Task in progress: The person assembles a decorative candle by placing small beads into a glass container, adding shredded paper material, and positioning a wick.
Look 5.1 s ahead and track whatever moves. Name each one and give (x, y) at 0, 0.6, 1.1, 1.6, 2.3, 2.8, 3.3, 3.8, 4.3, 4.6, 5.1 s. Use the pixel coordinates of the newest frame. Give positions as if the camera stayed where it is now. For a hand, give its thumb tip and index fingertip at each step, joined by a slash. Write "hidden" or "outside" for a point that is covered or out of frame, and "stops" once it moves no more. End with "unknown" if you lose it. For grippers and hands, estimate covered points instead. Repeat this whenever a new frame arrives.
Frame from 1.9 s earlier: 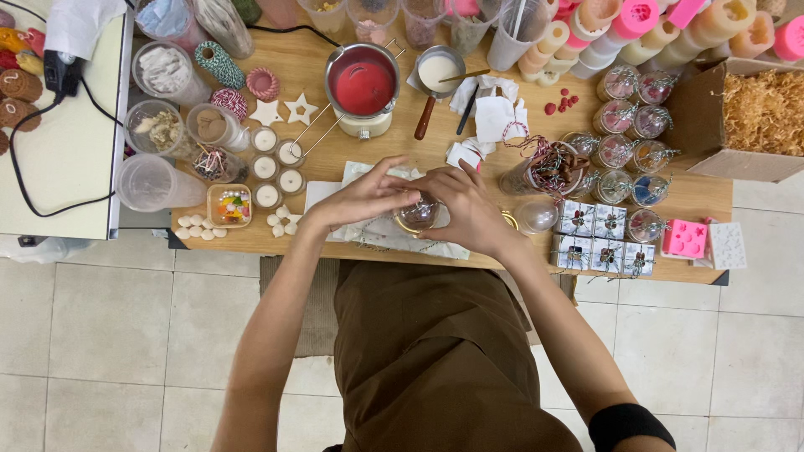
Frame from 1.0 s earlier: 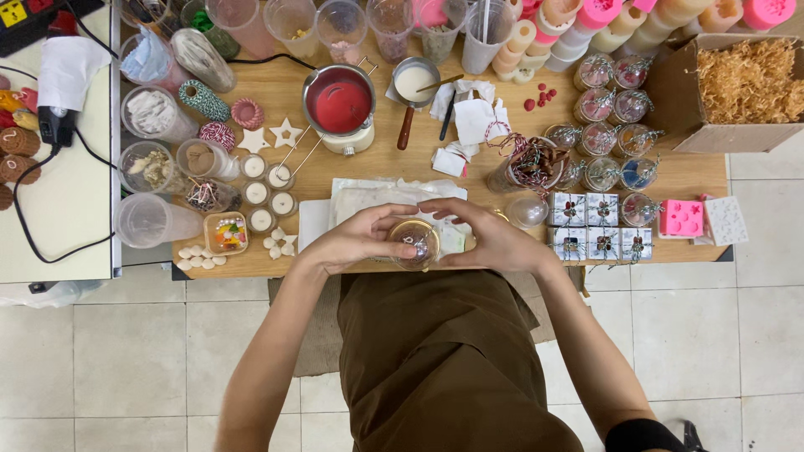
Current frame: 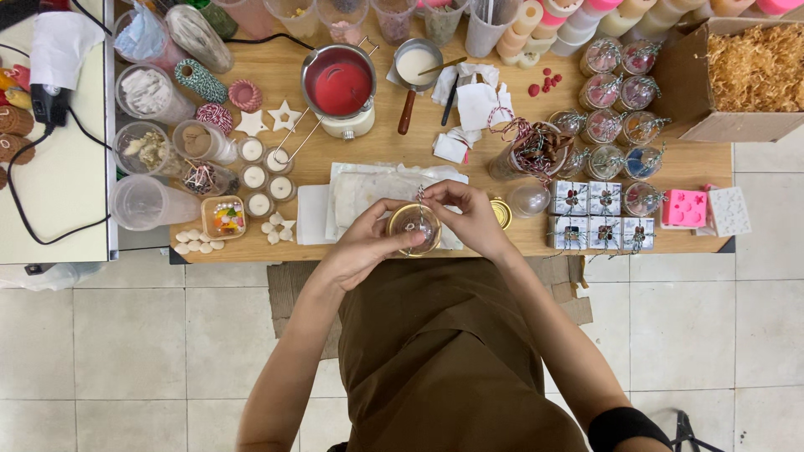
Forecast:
clear domed candle container with gold base: (413, 230) (420, 237) (398, 211) (381, 187) (400, 205) (408, 224) (408, 226) (414, 221) (414, 225) (417, 225) (405, 214)
green and white twine piece: (420, 201) (423, 217) (418, 227) (399, 232) (410, 239) (403, 257) (393, 261) hidden hidden hidden (377, 211)
left hand: (419, 236)/(418, 212) (423, 253)/(417, 201) (399, 213)/(406, 199) (381, 190)/(386, 173) (401, 214)/(405, 192) (409, 232)/(414, 211) (410, 230)/(412, 215) (427, 236)/(417, 219) (431, 254)/(411, 216) (406, 253)/(407, 217) (380, 208)/(383, 199)
right hand: (427, 205)/(423, 198) (429, 216)/(422, 204) (423, 236)/(418, 228) (416, 271)/(411, 261) (419, 238)/(414, 234) (438, 214)/(441, 232) (440, 211)/(435, 228) (425, 223)/(437, 222) (420, 227)/(436, 221) (422, 224)/(436, 219) (413, 211)/(427, 209)

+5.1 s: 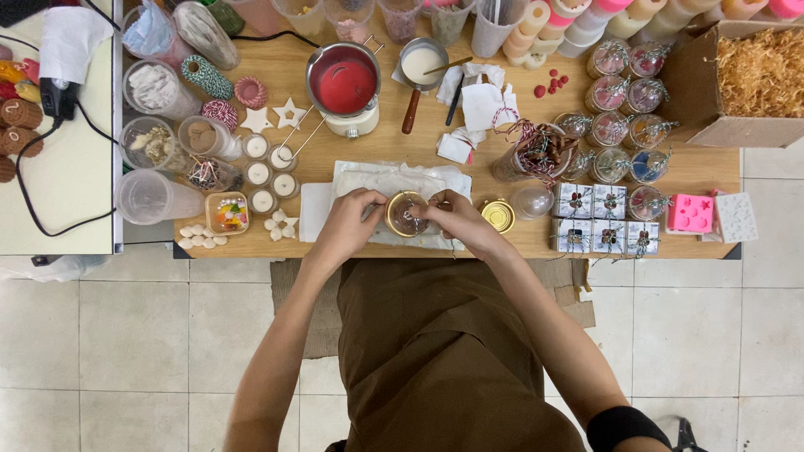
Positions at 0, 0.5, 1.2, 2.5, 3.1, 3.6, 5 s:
green and white twine piece: (381, 211) (373, 199) hidden (375, 210) (372, 204) (358, 197) (379, 200)
left hand: (383, 208)/(386, 199) (365, 195)/(367, 186) (404, 224)/(390, 183) (349, 213)/(339, 218) (343, 191)/(352, 201) (307, 177)/(320, 177) (369, 181)/(365, 170)
right hand: (416, 212)/(431, 210) (393, 209)/(430, 196) (399, 226)/(392, 186) (443, 206)/(430, 170) (398, 230)/(385, 189) (401, 223)/(390, 187) (463, 192)/(451, 165)

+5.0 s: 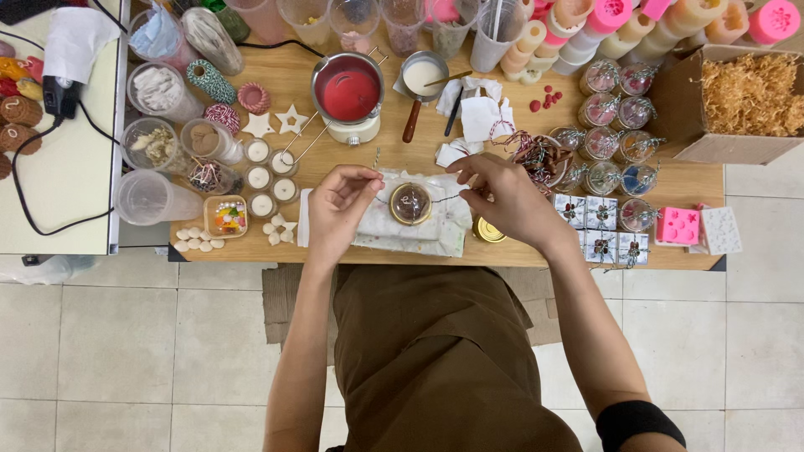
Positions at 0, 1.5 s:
green and white twine piece: (387, 203) (430, 183)
left hand: (378, 186)/(374, 175) (419, 180)/(415, 180)
right hand: (468, 197)/(456, 171) (441, 169)/(444, 157)

